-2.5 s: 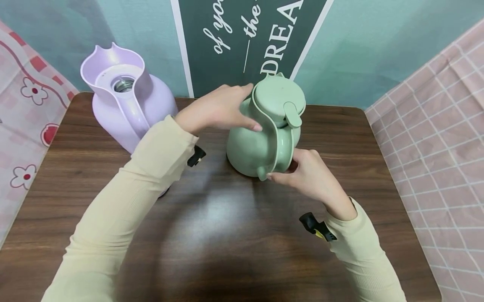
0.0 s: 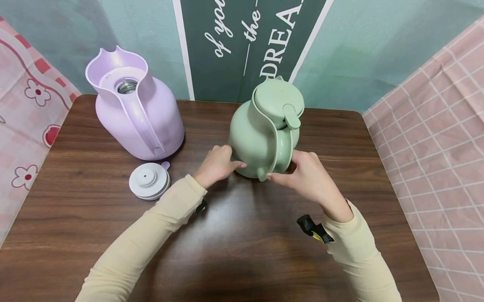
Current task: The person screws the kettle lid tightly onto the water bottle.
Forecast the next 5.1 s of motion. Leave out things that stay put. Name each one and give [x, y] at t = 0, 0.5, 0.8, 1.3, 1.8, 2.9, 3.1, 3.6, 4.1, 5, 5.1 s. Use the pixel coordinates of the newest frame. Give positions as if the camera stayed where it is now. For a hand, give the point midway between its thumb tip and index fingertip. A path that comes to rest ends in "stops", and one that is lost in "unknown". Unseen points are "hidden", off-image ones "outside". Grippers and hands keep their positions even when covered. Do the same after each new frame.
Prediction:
green thermos kettle: [265, 133] [265, 133] [271, 130] [277, 127] [285, 122] [300, 114] [303, 112] [306, 109] [309, 107] stops
left hand: [244, 165] [244, 165] [249, 163] [255, 157] [263, 150] [275, 131] [277, 129] [278, 127] [281, 125] stops
right hand: [276, 172] [277, 171] [285, 168] [291, 163] [301, 159] [318, 145] [320, 143] [324, 138] [327, 133] [332, 132] [332, 133]

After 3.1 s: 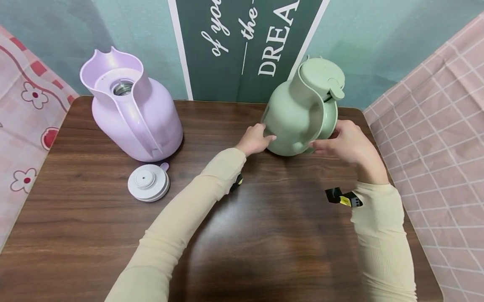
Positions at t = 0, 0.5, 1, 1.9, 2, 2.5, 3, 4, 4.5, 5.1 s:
left hand: [276, 129] [277, 126] [280, 124] [281, 126] [282, 127] [275, 132] [262, 143] [222, 155] [200, 164] [176, 167]
right hand: [320, 142] [324, 137] [326, 131] [331, 131] [331, 131] [333, 139] [324, 150] [290, 164] [276, 169] [267, 171]

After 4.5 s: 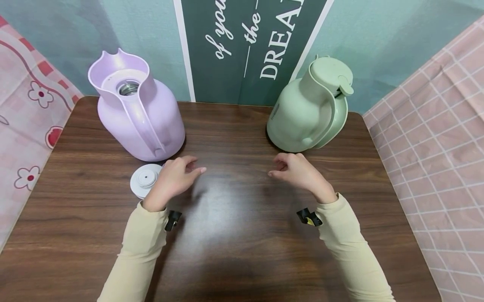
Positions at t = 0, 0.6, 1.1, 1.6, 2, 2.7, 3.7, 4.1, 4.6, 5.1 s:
purple thermos kettle: [138, 108] [138, 108] [138, 108] [138, 108] [138, 108] [139, 107] [138, 107] [139, 107] [141, 108] [149, 108]
left hand: [203, 164] [179, 166] [154, 153] [155, 144] [160, 135] [158, 137] [157, 142] [158, 142] [164, 140] [169, 141]
right hand: [277, 169] [268, 172] [266, 173] [260, 173] [255, 173] stops

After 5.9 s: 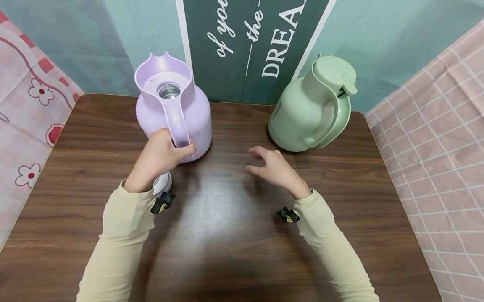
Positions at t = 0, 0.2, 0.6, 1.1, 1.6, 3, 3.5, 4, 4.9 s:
purple thermos kettle: [172, 110] [179, 112] [192, 117] [211, 123] [225, 127] [240, 129] stops
left hand: [188, 149] [192, 153] [207, 162] [221, 170] [233, 175] [251, 179] [252, 181] [250, 181] [232, 176]
right hand: [252, 160] [251, 157] [248, 154] [251, 150] [255, 150] [267, 159] [270, 163] [271, 167] [263, 177]

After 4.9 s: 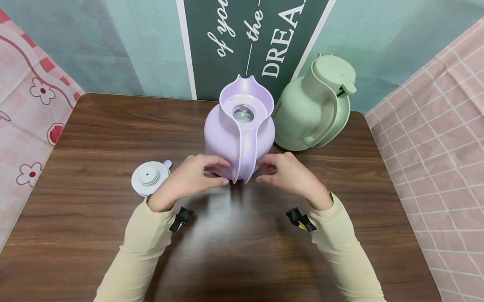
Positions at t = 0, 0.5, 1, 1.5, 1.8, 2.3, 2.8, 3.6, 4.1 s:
white and purple kettle lid: [150, 179] [150, 179] [150, 179] [150, 179] [155, 180] [158, 179] [157, 180] [158, 170] [159, 154]
left hand: [232, 175] [195, 161] [170, 158] [166, 166] [166, 168] [167, 172] [165, 172] [162, 164] [163, 148]
right hand: [262, 176] [251, 180] [246, 181] stops

